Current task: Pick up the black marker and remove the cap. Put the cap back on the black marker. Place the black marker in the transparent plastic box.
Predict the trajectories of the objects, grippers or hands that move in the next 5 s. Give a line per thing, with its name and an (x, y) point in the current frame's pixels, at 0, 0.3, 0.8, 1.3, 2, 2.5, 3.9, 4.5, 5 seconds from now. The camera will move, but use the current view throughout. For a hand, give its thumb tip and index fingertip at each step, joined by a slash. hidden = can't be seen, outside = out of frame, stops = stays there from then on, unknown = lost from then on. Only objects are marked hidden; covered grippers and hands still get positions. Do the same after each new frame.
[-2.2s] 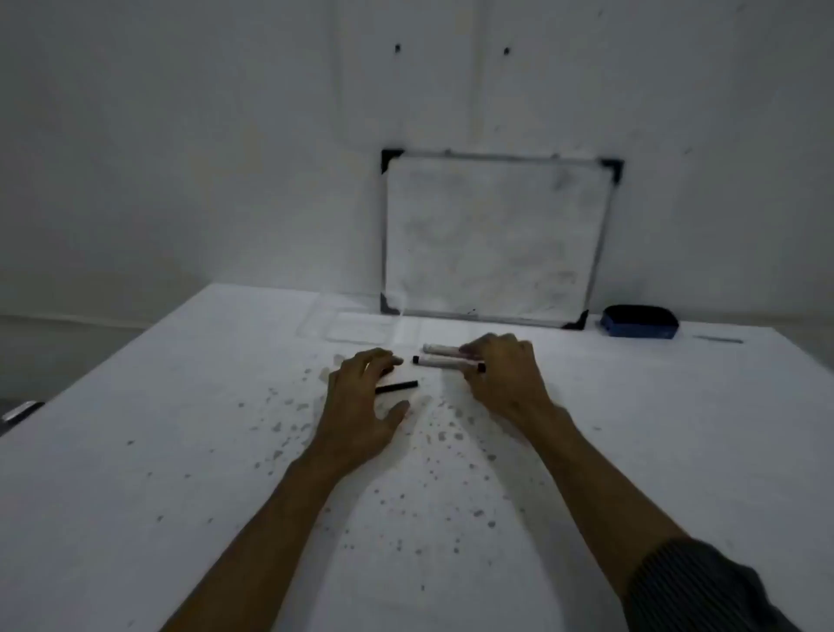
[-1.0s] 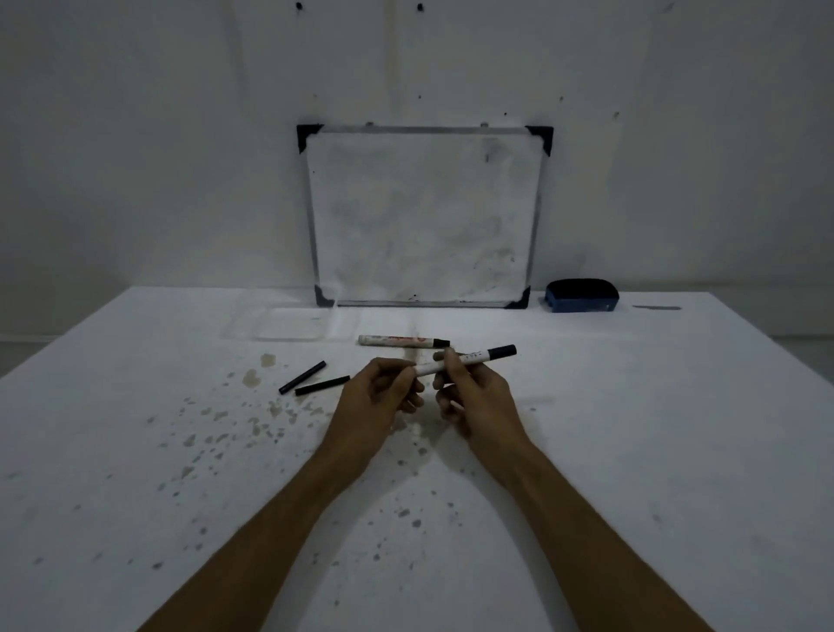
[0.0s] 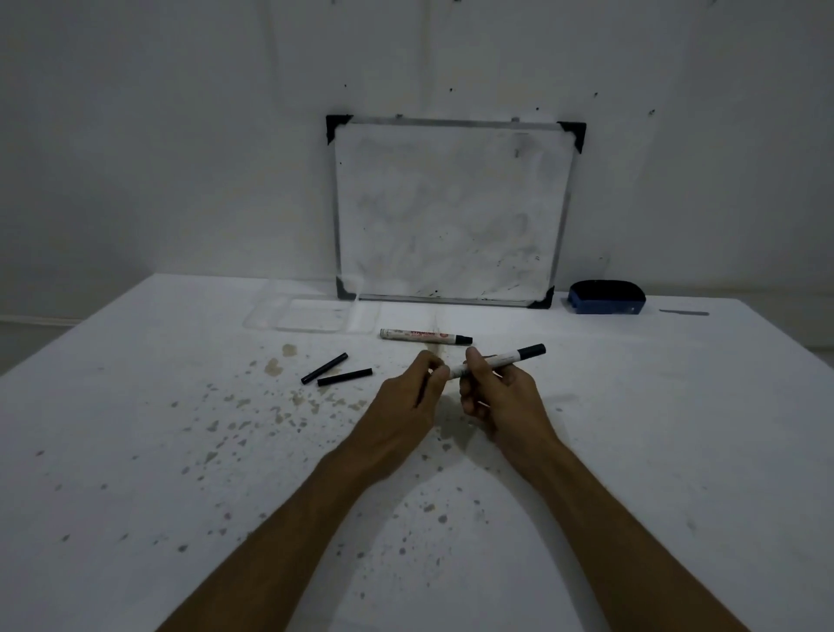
white marker with black cap: (494, 361) (494, 362) (514, 353) (516, 364) (440, 381) (474, 360) (464, 385) stops
small black end plug: hidden hidden (431, 365) (425, 385) (449, 390) (467, 394) stops
black ink cartridge: hidden hidden (459, 354) hidden hidden (413, 390) (410, 386) (301, 279) (297, 301)
left hand: (446, 367)/(448, 383) (439, 354)/(445, 393) (421, 344)/(423, 383) (434, 384)/(426, 362) (411, 359)/(460, 362) (422, 355)/(458, 368) (426, 368)/(424, 378) (254, 352)/(231, 339) (250, 351)/(234, 334)
right hand: (469, 350)/(456, 374) (469, 351)/(455, 376) (496, 341)/(476, 357) (496, 346)/(488, 361) (403, 395)/(416, 413) (444, 358)/(446, 365) (431, 391)/(436, 379) (321, 285)/(325, 282) (316, 303)/(321, 292)

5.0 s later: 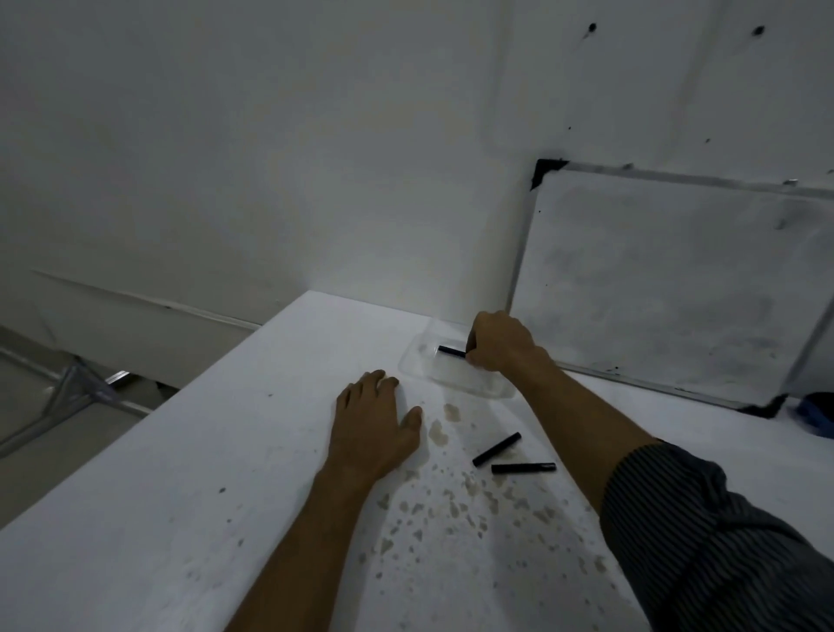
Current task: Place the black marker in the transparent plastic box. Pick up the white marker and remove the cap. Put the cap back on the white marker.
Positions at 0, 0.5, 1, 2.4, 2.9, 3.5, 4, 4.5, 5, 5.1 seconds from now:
white marker with black cap: (764, 574) (764, 574) (764, 574) (455, 452) (452, 443) (617, 504) (672, 537) (678, 556) (654, 522) (641, 511)
black ink cartridge: (456, 352) (449, 375) stops
black ink cartridge: (496, 450) (496, 450) (496, 450) (496, 450) (495, 447) (700, 474) (710, 496) (714, 512) hidden hidden
left hand: (416, 409)/(392, 380) (472, 412)/(459, 393) (606, 538)/(600, 498) (455, 425)/(457, 419) (454, 429)/(454, 416) (603, 483)/(603, 482) (657, 518)/(657, 499) (669, 536)/(671, 518) (642, 497)/(648, 491) (633, 490)/(636, 483)
right hand: (474, 356)/(478, 344) (533, 353)/(525, 349) (705, 553)/(731, 518) (570, 463)/(564, 452) (511, 445)/(505, 435) (745, 500)/(715, 487) (740, 498)/(711, 478) (751, 500)/(743, 476) (686, 510)/(673, 480) (656, 516)/(650, 473)

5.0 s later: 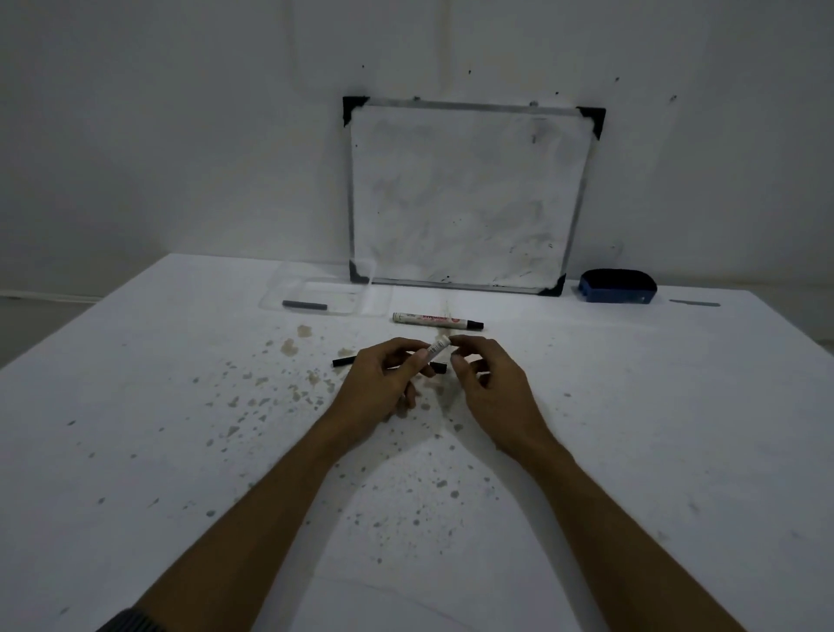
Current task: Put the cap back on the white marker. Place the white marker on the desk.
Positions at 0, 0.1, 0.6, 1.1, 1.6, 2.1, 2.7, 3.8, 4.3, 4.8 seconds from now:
white marker with black cap: (422, 358) (415, 354) (422, 359) (427, 371) (429, 368) (444, 341) (579, 341) (573, 325) stops
red-labeled marker with black cap: (438, 321) (438, 321) (438, 321) (438, 321) (438, 321) (438, 321) (438, 321) (438, 321) (436, 321) (435, 357)
small black end plug: (439, 367) (439, 367) (458, 357) (466, 350) (463, 349) (468, 305) (566, 297) hidden hidden hidden
left hand: (425, 349)/(434, 347) (419, 346)/(427, 343) (423, 351)/(430, 347) (436, 363)/(441, 353) (428, 361)/(438, 356) (454, 323)/(463, 330) (562, 323)/(543, 336) (457, 367)/(449, 342) (431, 382)/(425, 364) (388, 317)/(404, 311)
right hand: (459, 353)/(452, 336) (442, 364)/(442, 337) (457, 357)/(452, 340) (478, 343)/(467, 339) (474, 347)/(464, 337) (502, 335)/(503, 327) (583, 348)/(585, 349) (506, 352)/(504, 341) (436, 325)/(441, 314) (444, 360)/(438, 362)

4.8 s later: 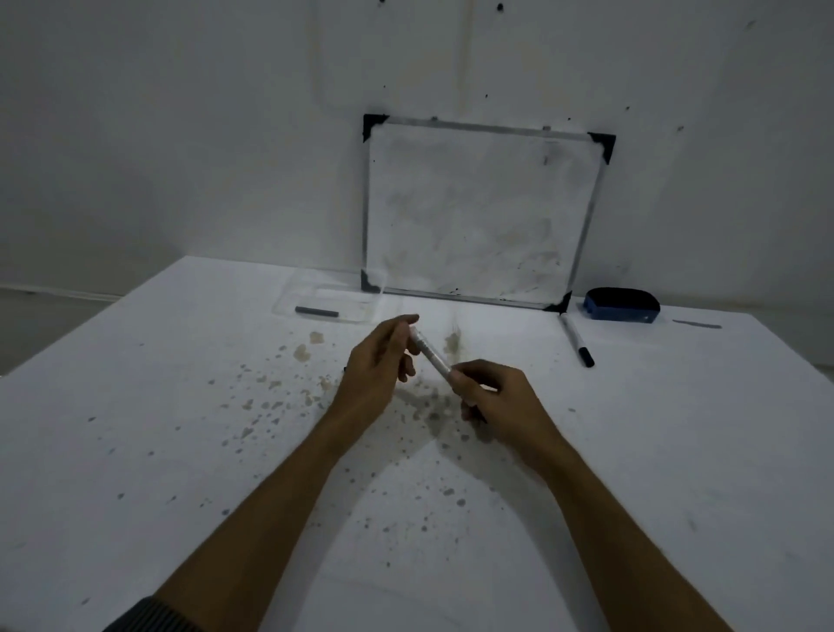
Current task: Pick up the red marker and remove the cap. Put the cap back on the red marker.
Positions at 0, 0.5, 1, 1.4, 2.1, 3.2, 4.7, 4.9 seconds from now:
red-labeled marker with black cap: (446, 369) (491, 362) (498, 361) (494, 360) (510, 355) (502, 343) (483, 383) (481, 387)
small white and black end plug: hidden hidden hidden hidden (434, 359) hidden (436, 382) (436, 382)
left hand: (402, 328)/(417, 322) (451, 366)/(453, 371) (449, 353)/(453, 385) (443, 347)/(443, 393) (420, 338)/(426, 377) (413, 353)/(455, 358) (419, 363)/(423, 365) (419, 369)/(418, 372)
right hand: (455, 372)/(449, 373) (477, 347)/(459, 367) (484, 345)/(467, 371) (480, 346)/(463, 371) (499, 341)/(481, 358) (474, 342)/(470, 353) (474, 380)/(478, 369) (474, 387)/(483, 366)

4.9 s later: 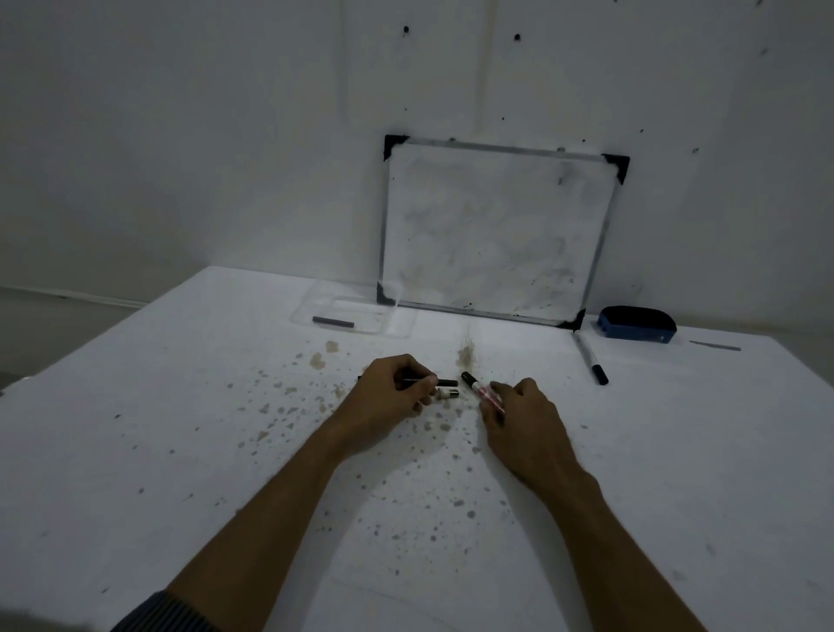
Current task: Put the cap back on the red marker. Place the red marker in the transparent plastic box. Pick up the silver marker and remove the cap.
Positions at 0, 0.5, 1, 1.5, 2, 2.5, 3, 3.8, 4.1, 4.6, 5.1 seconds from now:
red-labeled marker with black cap: (493, 400) (492, 400) (492, 401) (492, 401) (492, 401) (453, 393) (341, 357) (435, 373) (440, 380) stops
black ink cartridge: (381, 375) (381, 375) (381, 375) (381, 375) (381, 375) (381, 375) (381, 375) (509, 362) (498, 363) (497, 368) hidden
black ink cartridge: (431, 382) (347, 297) (361, 301) (357, 303) stops
left hand: (431, 379)/(430, 382) (342, 299)/(347, 298) (352, 301)/(357, 300) (375, 288)/(375, 286) (419, 407)/(422, 402) (442, 412)/(439, 356) (343, 358)/(337, 357) (439, 372)/(443, 355) (446, 385)/(450, 367) (446, 389)/(450, 370) (442, 382)/(448, 366)
right hand: (485, 400)/(495, 380) (406, 343)/(422, 327) (398, 341)/(415, 319) (412, 325)/(417, 321) (487, 411)/(501, 390) (478, 402)/(477, 393) (401, 372)/(405, 353) (530, 357)/(525, 352) (517, 355)/(516, 352) (521, 357)/(526, 348) (487, 362)/(482, 346)

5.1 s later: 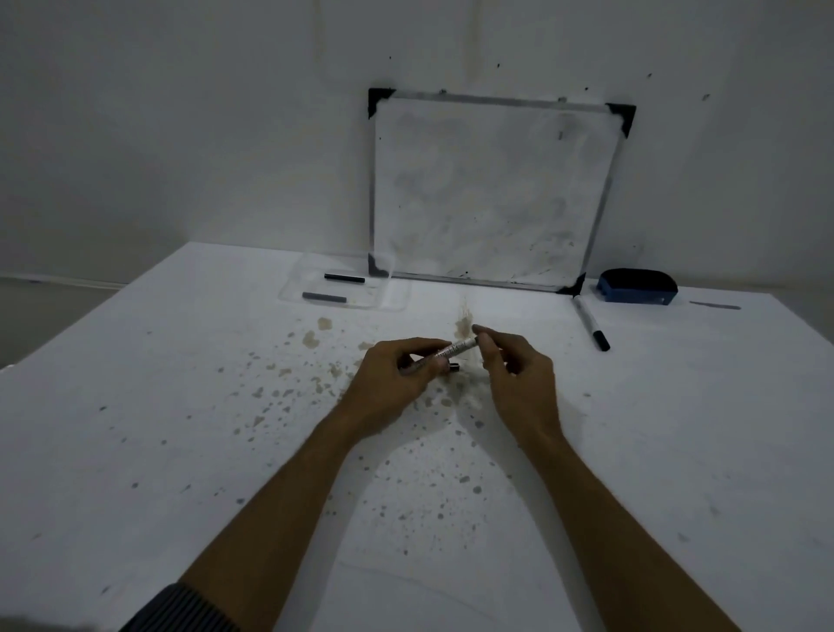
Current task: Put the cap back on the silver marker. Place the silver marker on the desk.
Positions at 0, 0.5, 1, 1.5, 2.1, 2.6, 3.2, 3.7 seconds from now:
red-labeled marker with black cap: (440, 354) (416, 339) (443, 360) (439, 358) (439, 363) (471, 344) (587, 323) (574, 324)
small white and black end plug: (451, 367) (468, 355) (486, 342) (475, 339) hidden hidden hidden hidden
left hand: (442, 357)/(447, 340) (419, 334)/(425, 335) (447, 365)/(449, 348) (436, 353)/(447, 355) (439, 356)/(448, 363) (466, 326)/(481, 333) (517, 344)/(502, 328) (508, 350)/(499, 337)
right hand: (488, 335)/(483, 319) (452, 369)/(446, 360) (497, 335)/(488, 326) (487, 337)/(480, 329) (478, 351)/(473, 344) (507, 350)/(506, 348) (594, 327)/(602, 336) (571, 330)/(601, 328)

